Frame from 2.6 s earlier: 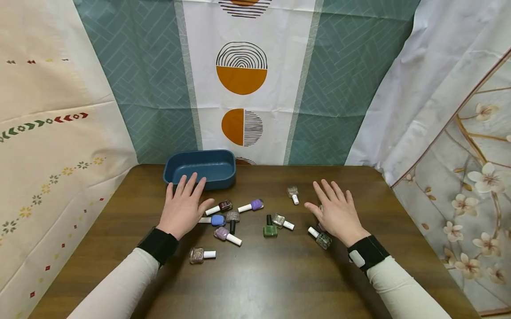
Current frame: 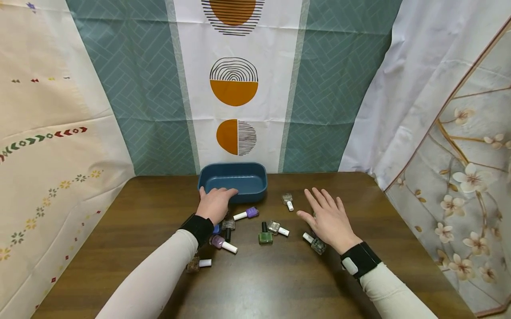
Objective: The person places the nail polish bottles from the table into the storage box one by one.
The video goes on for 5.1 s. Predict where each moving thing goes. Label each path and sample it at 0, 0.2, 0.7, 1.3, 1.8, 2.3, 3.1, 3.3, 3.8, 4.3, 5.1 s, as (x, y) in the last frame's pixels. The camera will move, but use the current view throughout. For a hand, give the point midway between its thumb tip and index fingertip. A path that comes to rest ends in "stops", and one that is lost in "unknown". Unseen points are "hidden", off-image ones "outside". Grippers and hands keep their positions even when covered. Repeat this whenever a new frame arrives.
blue plastic storage box: (233, 182) (236, 181) (240, 182) stops
left hand: (228, 196) (232, 196) (237, 197) (241, 197) (240, 197) (236, 193) (211, 220) (208, 229) (205, 250) (198, 257) (194, 261)

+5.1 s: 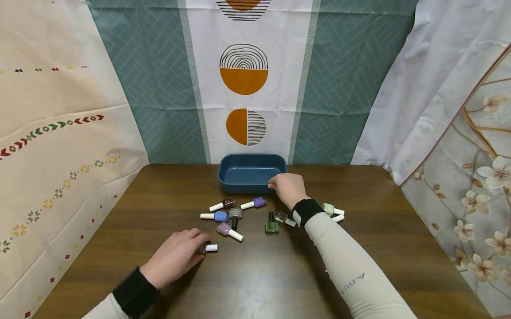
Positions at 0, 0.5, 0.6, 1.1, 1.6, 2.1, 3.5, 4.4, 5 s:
rose-gold glitter nail polish bottle: (205, 248) (210, 246) (211, 244) (222, 220) (233, 191) (235, 175) (238, 176) (238, 180) (238, 181)
left hand: (203, 251) (207, 250) (208, 248) (219, 224) (229, 196) (233, 180) stops

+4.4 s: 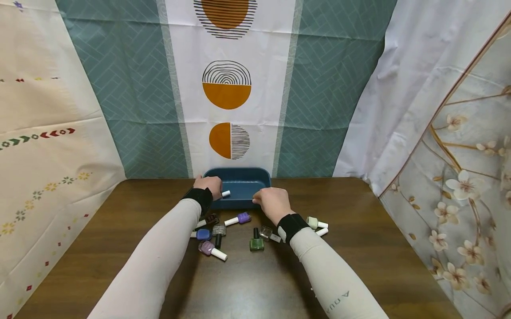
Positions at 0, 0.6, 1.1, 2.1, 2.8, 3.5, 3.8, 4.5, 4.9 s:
left hand: (215, 196) (215, 197) (221, 193) (216, 187) (205, 205) (192, 232) (190, 233) (189, 238) (189, 240)

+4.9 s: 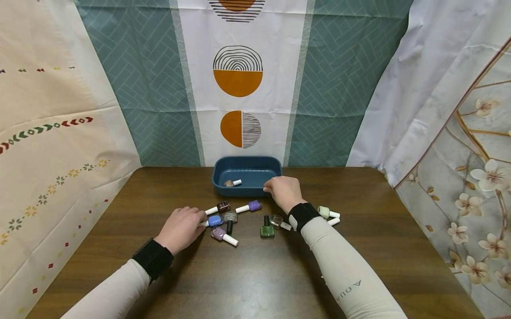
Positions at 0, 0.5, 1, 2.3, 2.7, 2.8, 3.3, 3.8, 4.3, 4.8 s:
blue nail polish bottle: (209, 222) (208, 222) (209, 219) (219, 207) (219, 206) (219, 205) (220, 197) (223, 185) (227, 176) (232, 173)
left hand: (201, 227) (199, 227) (200, 223) (208, 211) (208, 211) (208, 210) (209, 201) (212, 189) (217, 180) (221, 176)

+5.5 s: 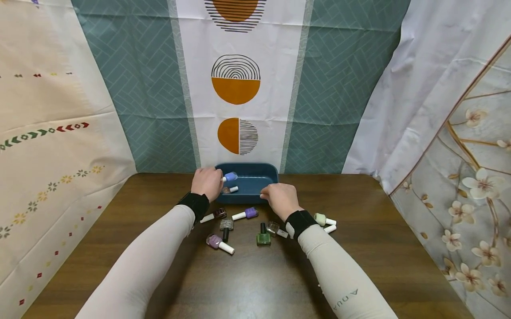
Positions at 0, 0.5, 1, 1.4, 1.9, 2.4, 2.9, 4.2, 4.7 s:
left hand: (217, 181) (219, 181) (221, 184) (221, 184) (223, 189) (221, 189) (222, 181) (215, 192) (207, 211)

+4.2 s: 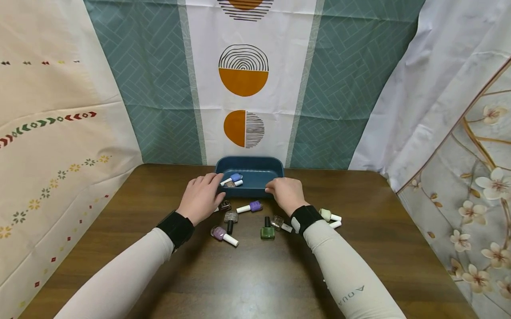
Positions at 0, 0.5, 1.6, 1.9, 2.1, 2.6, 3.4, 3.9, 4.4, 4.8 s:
dark red nail polish bottle: (220, 206) (220, 206) (220, 206) (219, 208) (219, 208) (219, 208) (219, 208) (220, 204) (226, 197) (228, 187)
left hand: (220, 185) (212, 204) (206, 212) (206, 214) (206, 214) (206, 215) (207, 212) (207, 210) (211, 203) (215, 192)

